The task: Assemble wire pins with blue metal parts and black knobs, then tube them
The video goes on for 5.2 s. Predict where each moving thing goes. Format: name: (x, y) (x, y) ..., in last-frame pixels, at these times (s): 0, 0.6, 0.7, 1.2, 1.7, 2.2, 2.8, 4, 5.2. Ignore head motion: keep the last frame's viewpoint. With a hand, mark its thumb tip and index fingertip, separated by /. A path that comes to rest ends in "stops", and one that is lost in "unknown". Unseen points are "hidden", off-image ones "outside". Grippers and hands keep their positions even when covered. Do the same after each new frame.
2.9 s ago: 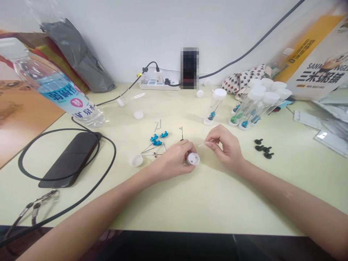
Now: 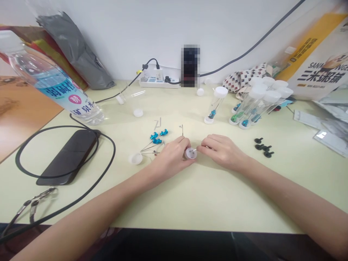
black metal part with bent wire pin: (183, 135) (183, 135) (183, 135) (183, 135) (183, 135) (185, 136) (189, 136) (191, 140) (189, 141)
small silver hex key: (195, 149) (194, 150) (194, 150) (198, 141) (199, 139) (198, 138) (197, 139) (196, 142) (197, 144)
left hand: (192, 158)/(188, 155) (193, 157)/(188, 153) (194, 158)/(188, 153) (196, 164)/(189, 155) (173, 139)/(178, 137) (186, 140)/(188, 138) (192, 141)/(190, 139) (194, 146)/(192, 142) (194, 145)/(195, 148)
right hand: (203, 148)/(203, 152) (199, 149)/(199, 151) (199, 149)/(198, 151) (202, 141)/(202, 144) (204, 139)/(204, 141) (205, 139)/(205, 142) (205, 142)/(203, 144) (204, 146)/(203, 148) (202, 145)/(201, 142)

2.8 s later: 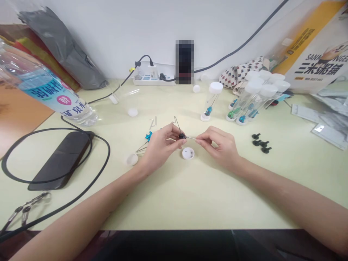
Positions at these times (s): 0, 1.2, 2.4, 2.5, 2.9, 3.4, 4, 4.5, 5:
left hand: (187, 140)/(185, 137) (190, 145)/(188, 141) (189, 144)/(191, 147) (189, 142)/(190, 145) (189, 141)/(190, 144) (190, 145)/(191, 144) (188, 144)/(189, 145) stops
right hand: (200, 140)/(198, 143) (199, 144)/(198, 146) (197, 143)/(197, 140) (197, 145)/(197, 138) (204, 145)/(197, 143) (206, 145)/(198, 143) (202, 144)/(196, 145) (199, 146)/(193, 145) (205, 147)/(195, 145)

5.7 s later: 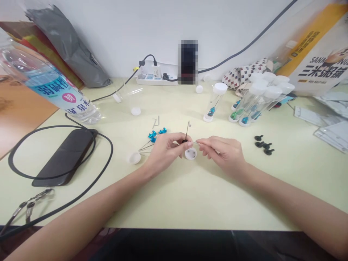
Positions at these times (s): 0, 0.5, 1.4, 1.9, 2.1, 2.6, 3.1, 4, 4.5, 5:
right hand: (203, 147)/(197, 144) (204, 148)/(203, 144) (208, 147)/(207, 147) (209, 144)/(208, 146) (208, 144)/(208, 146) (208, 144)/(206, 145) (209, 145)/(205, 145) (199, 150)/(197, 139) stops

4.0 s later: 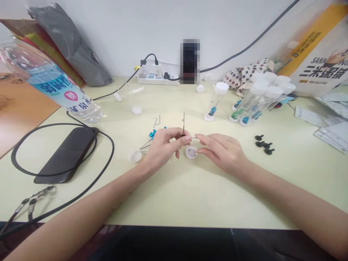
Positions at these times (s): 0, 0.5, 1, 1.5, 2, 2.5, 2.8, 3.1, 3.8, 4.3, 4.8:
left hand: (192, 138)/(192, 144) (194, 141)/(193, 142) (193, 141)/(193, 141) (192, 141)/(193, 142) (191, 140)/(192, 144) (193, 140)/(192, 144) (193, 138)/(191, 142) (195, 141)/(195, 146) (196, 145)/(195, 145) (195, 144)/(194, 145) (193, 140)/(192, 143)
right hand: (200, 149)/(198, 138) (207, 145)/(199, 139) (204, 147)/(197, 139) (202, 147)/(194, 141) (200, 150)/(193, 145) (202, 146)/(194, 140) (205, 151)/(199, 151) (208, 150)/(203, 150) (209, 146)/(205, 146) (207, 144)/(202, 144) (200, 150)/(196, 137)

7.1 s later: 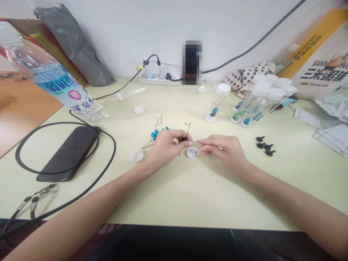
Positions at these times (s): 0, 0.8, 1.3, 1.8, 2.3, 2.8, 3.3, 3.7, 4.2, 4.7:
right hand: (204, 147)/(196, 145) (205, 146)/(198, 143) (207, 148)/(207, 148) (210, 146)/(203, 145) (206, 150)/(199, 144) (210, 146)/(202, 141) (210, 146)/(199, 147) (207, 146)/(200, 143) (211, 144)/(204, 144) (202, 148)/(199, 149)

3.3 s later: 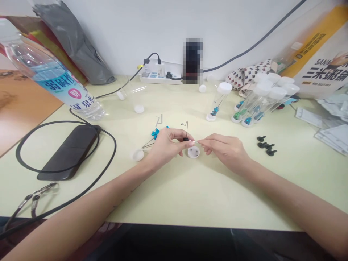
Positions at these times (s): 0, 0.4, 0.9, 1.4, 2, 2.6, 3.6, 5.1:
black metal part with bent wire pin: (186, 138) (185, 136) (189, 141) (187, 141) (185, 137) (188, 138) (178, 129) (174, 127)
small silver hex key: (195, 141) (195, 140) (198, 142) (197, 143) (196, 140) (198, 141) (205, 129) (199, 141)
left hand: (199, 143)/(195, 144) (196, 142)/(194, 144) (199, 147)/(198, 146) (199, 145)/(198, 146) (197, 142)/(194, 144) (198, 143)/(196, 143) (190, 131)/(187, 134) (182, 127)/(175, 126)
right hand: (211, 146)/(199, 146) (208, 146)/(201, 143) (212, 144)/(205, 143) (203, 147)/(200, 148) (205, 148)/(200, 143) (209, 146)/(205, 145) (214, 134)/(211, 133) (255, 132)/(251, 138)

